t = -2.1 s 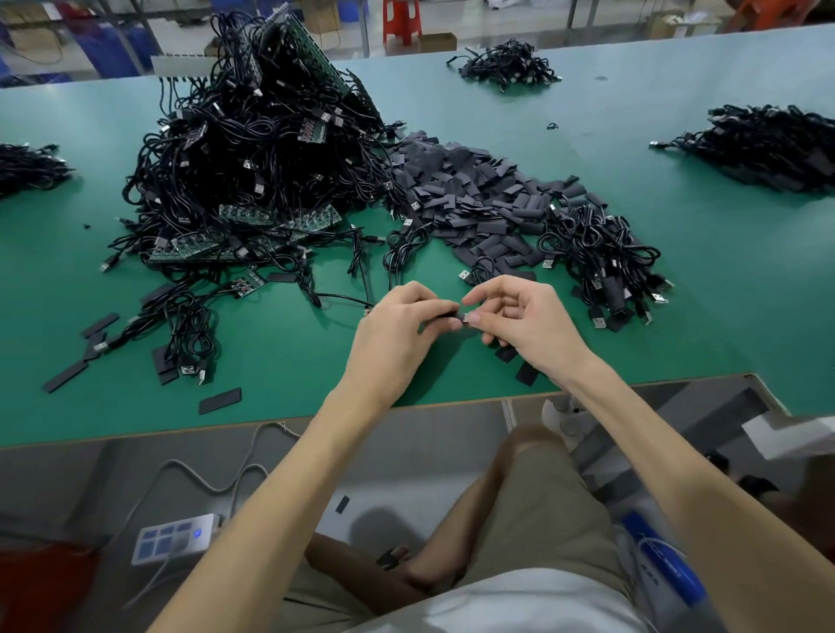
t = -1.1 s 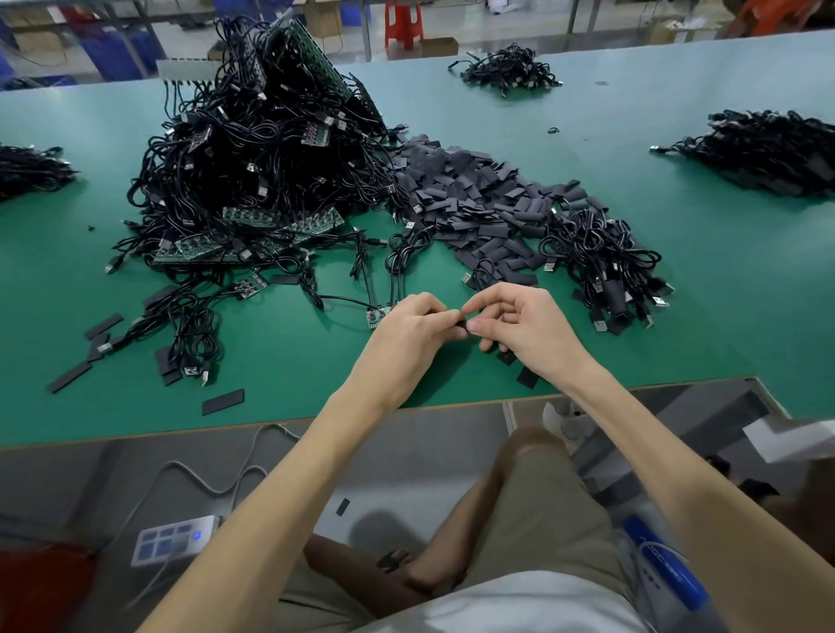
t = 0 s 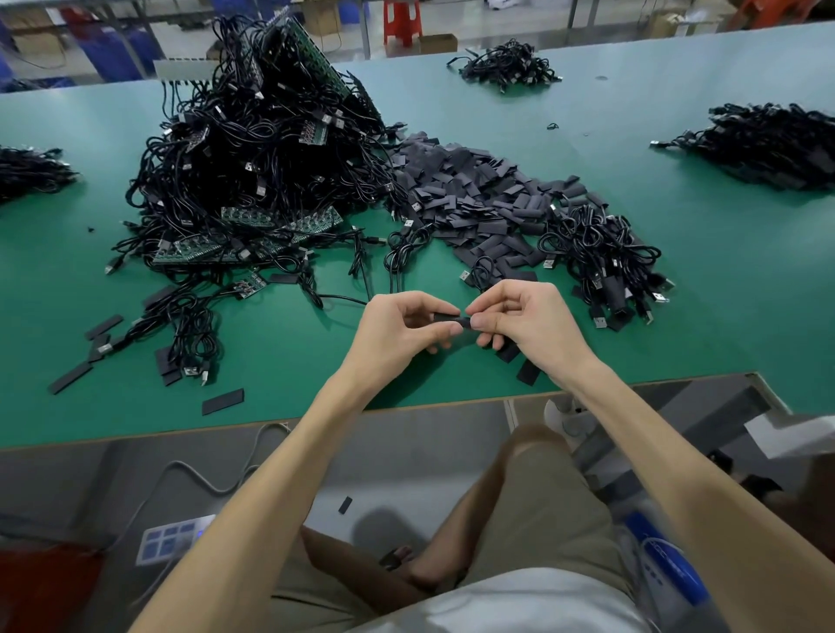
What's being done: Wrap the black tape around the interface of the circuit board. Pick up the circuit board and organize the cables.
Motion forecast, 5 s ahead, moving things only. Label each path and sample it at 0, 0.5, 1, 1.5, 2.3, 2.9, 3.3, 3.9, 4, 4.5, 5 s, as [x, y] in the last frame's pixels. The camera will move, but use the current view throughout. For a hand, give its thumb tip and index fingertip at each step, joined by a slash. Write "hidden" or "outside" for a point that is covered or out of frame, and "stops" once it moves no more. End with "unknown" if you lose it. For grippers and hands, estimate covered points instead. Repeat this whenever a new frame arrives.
black USB cable with small circuit board: [481, 274] [482, 274] [450, 288] [445, 287] [455, 293] [475, 298] [472, 305] [575, 227] hidden hidden hidden
flat black sleeve: [453, 320] [460, 313] [444, 295] hidden hidden hidden hidden hidden hidden hidden hidden
circuit board strip with black cables: [364, 299] [364, 299] [364, 299] [364, 299] [364, 299] [364, 299] [364, 299] [364, 299] [364, 299] [403, 307] [452, 312]
left hand: [457, 328]/[453, 316] [449, 310]/[444, 317] [432, 291]/[430, 307] [450, 309]/[453, 317] [419, 280]/[429, 282] [456, 310]/[463, 304] [478, 304]/[473, 320] [552, 222]/[551, 228] [502, 246]/[509, 243] [412, 309]/[404, 294] [448, 299]/[447, 310]
right hand: [472, 323]/[473, 314] [472, 312]/[469, 302] [473, 310]/[465, 295] [471, 319]/[464, 302] [486, 291]/[481, 290] [503, 277]/[496, 282] [502, 278]/[491, 281] [487, 300]/[482, 299] [486, 300]/[477, 296] [484, 301]/[476, 299] [461, 319]/[463, 311]

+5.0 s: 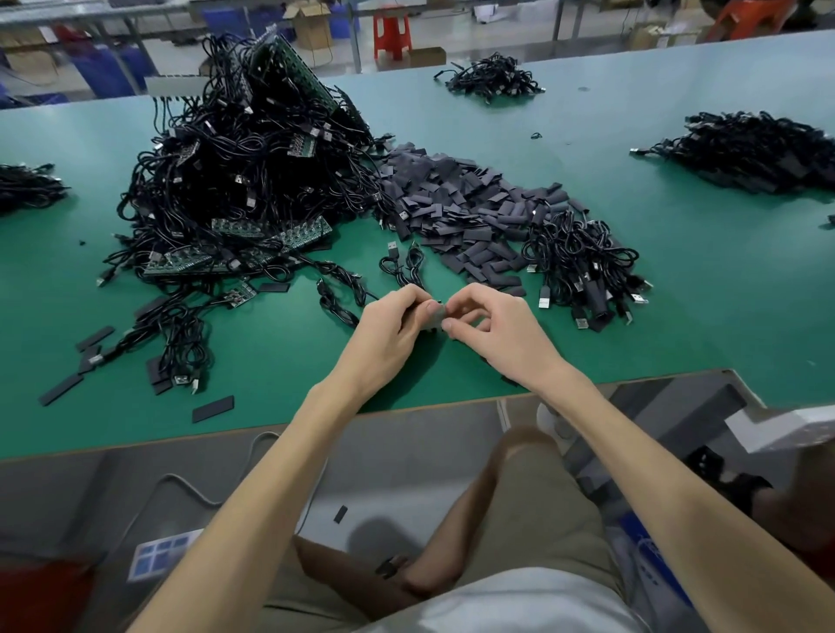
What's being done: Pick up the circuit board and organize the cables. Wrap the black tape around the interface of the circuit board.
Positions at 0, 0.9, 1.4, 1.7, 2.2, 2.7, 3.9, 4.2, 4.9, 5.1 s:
circuit board strip with black cables: [432, 315] [430, 318] [427, 317] [422, 314] [344, 291] [341, 306] stops
black USB cable with small circuit board: [414, 265] [420, 267] [418, 267] [429, 265] [460, 268] [460, 285] [470, 272] [463, 269] stops
flat black sleeve: [494, 353] [494, 353] [494, 353] [494, 353] [494, 353] [498, 346] [448, 299] [444, 290] [429, 289] [426, 289]
left hand: [433, 304]/[433, 315] [437, 320]/[436, 316] [438, 318]/[438, 316] [438, 312]/[437, 309] [351, 324]/[353, 301] [498, 344]/[498, 330] [451, 311]/[450, 285] [444, 302]/[444, 282] [428, 290]/[428, 282] [425, 289]/[427, 282]
right hand: [446, 324]/[448, 316] [447, 326]/[460, 325] [450, 323]/[463, 325] [454, 310]/[468, 315] [511, 272]/[510, 271] [510, 270]/[509, 267] [468, 292]/[463, 299] [467, 291]/[458, 305] [459, 305]/[448, 318] [458, 307]/[449, 321]

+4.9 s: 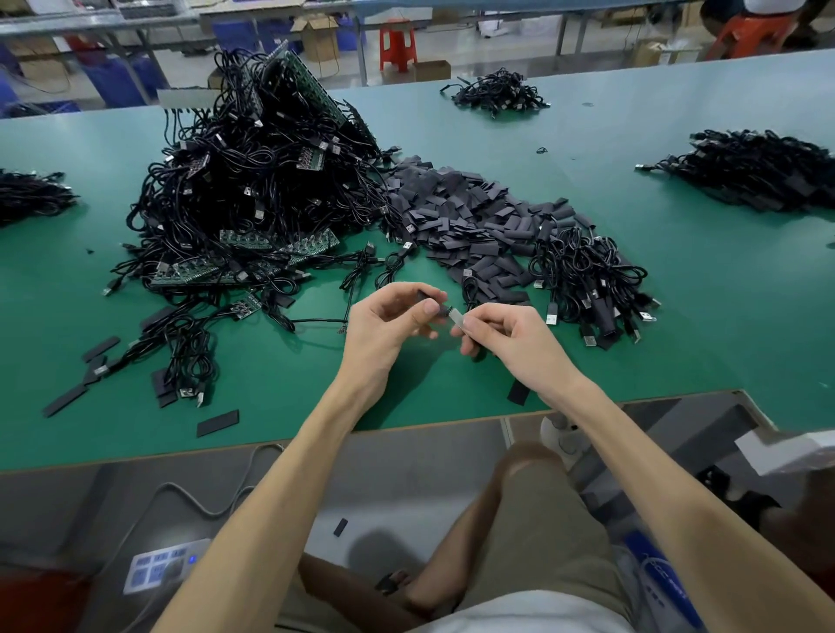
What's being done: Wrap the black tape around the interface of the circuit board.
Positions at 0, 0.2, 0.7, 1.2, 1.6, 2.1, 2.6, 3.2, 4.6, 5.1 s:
flat black sleeve: [437, 305] [434, 305] [433, 310] [433, 311] [434, 310] [439, 315] [449, 329] [453, 318] [454, 329] [452, 331]
left hand: [435, 306]/[435, 298] [433, 305]/[435, 298] [433, 307]/[435, 301] [432, 308]/[434, 302] [433, 310]/[438, 306] [443, 321]/[441, 310] [460, 339]/[452, 331] [443, 313]/[449, 310] [444, 331]/[453, 324] [440, 322]/[447, 329]
right hand: [466, 321]/[455, 334] [466, 323]/[456, 337] [465, 324]/[454, 341] [466, 325]/[455, 341] [468, 320]/[457, 336] [463, 326]/[458, 339] [463, 324]/[466, 325] [468, 322]/[465, 316] [465, 332]/[470, 324] [459, 336]/[463, 330]

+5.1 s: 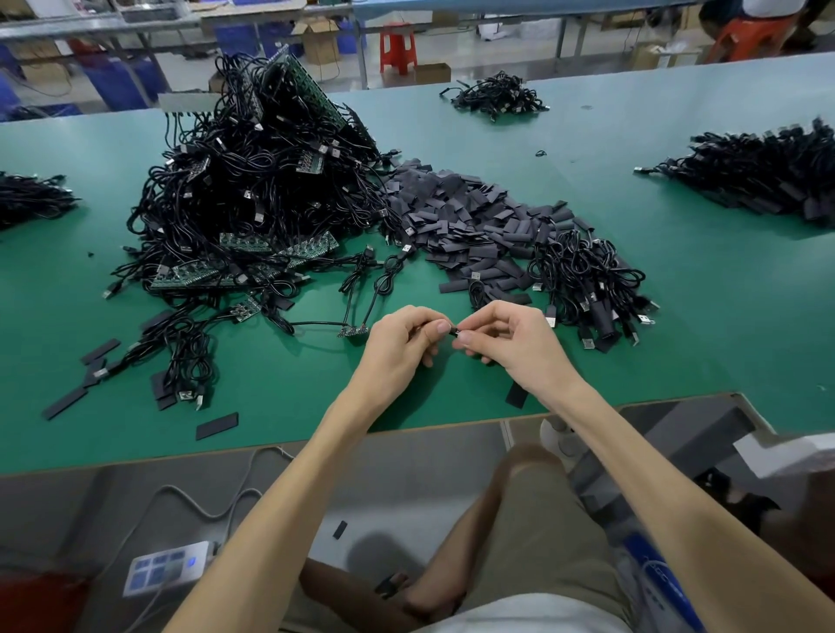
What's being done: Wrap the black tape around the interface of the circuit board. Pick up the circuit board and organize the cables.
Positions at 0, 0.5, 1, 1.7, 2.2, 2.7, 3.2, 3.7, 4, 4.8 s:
black USB cable with small circuit board: [478, 291] [479, 293] [479, 291] [478, 291] [479, 292] [478, 288] [476, 286] [471, 287] [450, 288] [539, 231]
flat black sleeve: [451, 333] [456, 336] [454, 336] [455, 331] [452, 333] [446, 328] [449, 325] [458, 337] [484, 373] [523, 317]
left hand: [439, 324]/[446, 331] [447, 334]/[457, 334] [446, 332]/[456, 336] [442, 330]/[442, 321] [443, 331]/[444, 325] [427, 320]/[437, 317] [432, 318]/[438, 317] [438, 315]/[447, 332] [427, 305]/[447, 319] [541, 205]/[537, 237]
right hand: [458, 338]/[462, 332] [461, 338]/[465, 333] [458, 339]/[468, 333] [462, 338]/[474, 329] [461, 343]/[472, 332] [456, 342]/[467, 330] [459, 332]/[465, 319] [482, 302]/[471, 304] [476, 313]/[462, 303] [478, 318]/[466, 319]

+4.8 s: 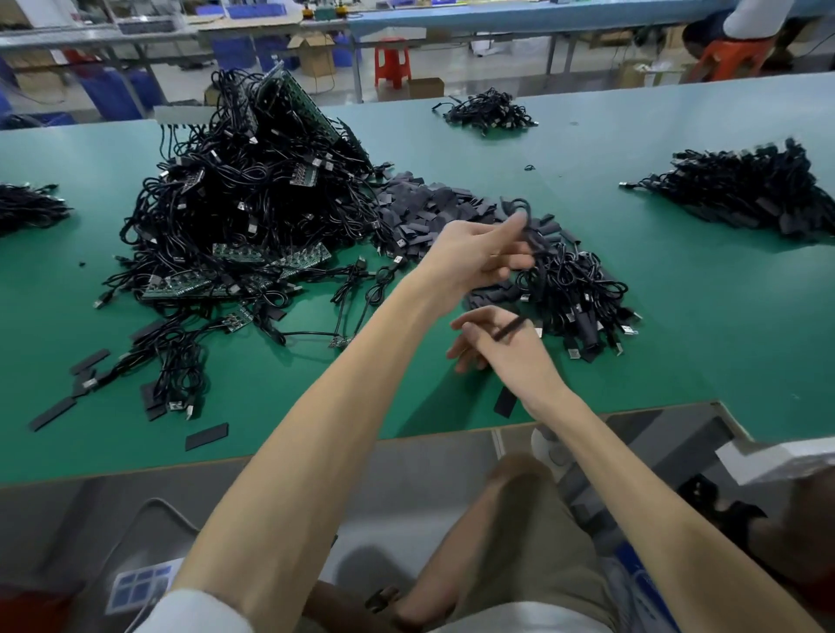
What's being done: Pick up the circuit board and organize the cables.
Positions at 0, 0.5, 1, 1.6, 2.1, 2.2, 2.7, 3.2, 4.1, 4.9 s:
circuit board strip with black cables: [339, 342] [339, 342] [349, 340] [416, 354] [421, 345] [426, 343] [433, 342] [435, 344] [462, 331] [436, 339]
black USB cable with small circuit board: [524, 244] [550, 264] hidden hidden hidden hidden hidden hidden hidden hidden
black USB cable with small circuit board: hidden hidden hidden [403, 295] [407, 297] [407, 297] [411, 301] [413, 299] [425, 302] [417, 295]
left hand: [526, 219]/[523, 250] [444, 289]/[450, 281] [378, 362]/[369, 330] [432, 323]/[426, 335] [433, 351]/[429, 343] [431, 343]/[426, 339] [442, 342]/[440, 343] [393, 316]/[394, 312] [387, 317]/[388, 308] [433, 337]/[433, 334]
right hand: [467, 328]/[455, 329] [468, 326]/[459, 328] [468, 326]/[458, 328] [434, 358]/[437, 341] [443, 350]/[446, 346] [447, 345]/[450, 342] [446, 333]/[457, 334] [449, 335]/[447, 335] [470, 315]/[463, 328] [447, 344]/[448, 342]

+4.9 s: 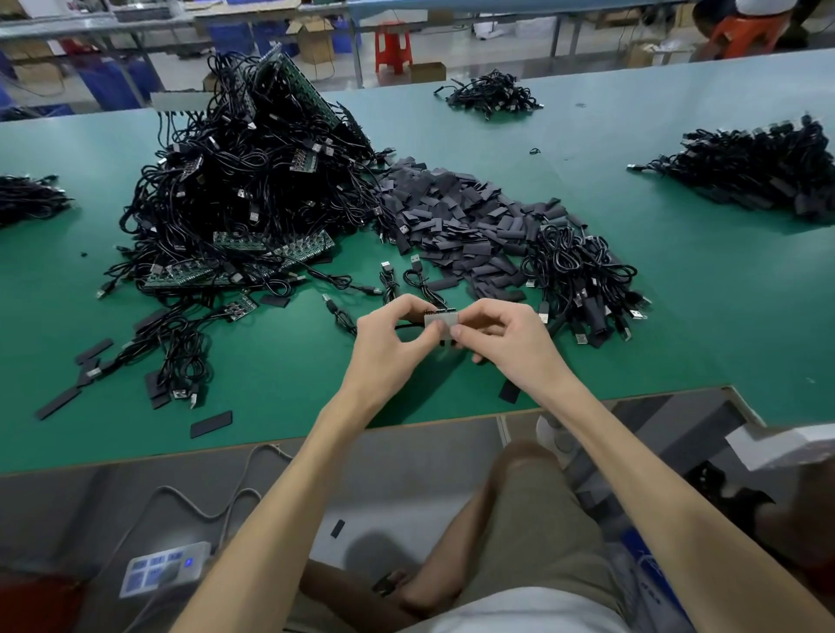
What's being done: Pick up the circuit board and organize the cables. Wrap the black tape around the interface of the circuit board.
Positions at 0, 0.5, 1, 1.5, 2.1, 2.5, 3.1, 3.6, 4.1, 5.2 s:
circuit board strip with black cables: [440, 324] [436, 332] [384, 313] [372, 329] stops
black USB cable with small circuit board: [420, 281] [426, 285] [453, 283] [441, 305] [453, 298] [454, 299] [445, 291] [443, 292] [446, 293] [453, 295]
flat black sleeve: hidden hidden [485, 332] [482, 335] [480, 321] [458, 311] [466, 313] [441, 313] [439, 311] [447, 336]
left hand: [437, 323]/[437, 321] [442, 334]/[435, 342] [394, 316]/[398, 304] [483, 352]/[477, 327] [469, 312]/[463, 323] [449, 301]/[450, 306] [465, 317]/[474, 309] [419, 326]/[444, 316] [416, 329]/[438, 311] [423, 344]/[447, 335]
right hand: [451, 331]/[452, 329] [452, 341]/[465, 343] [499, 291]/[497, 287] [505, 287]/[497, 286] [510, 286]/[496, 285] [471, 307]/[467, 293] [480, 303]/[473, 305] [466, 313]/[453, 321] [461, 315]/[448, 324] [449, 335]/[462, 328]

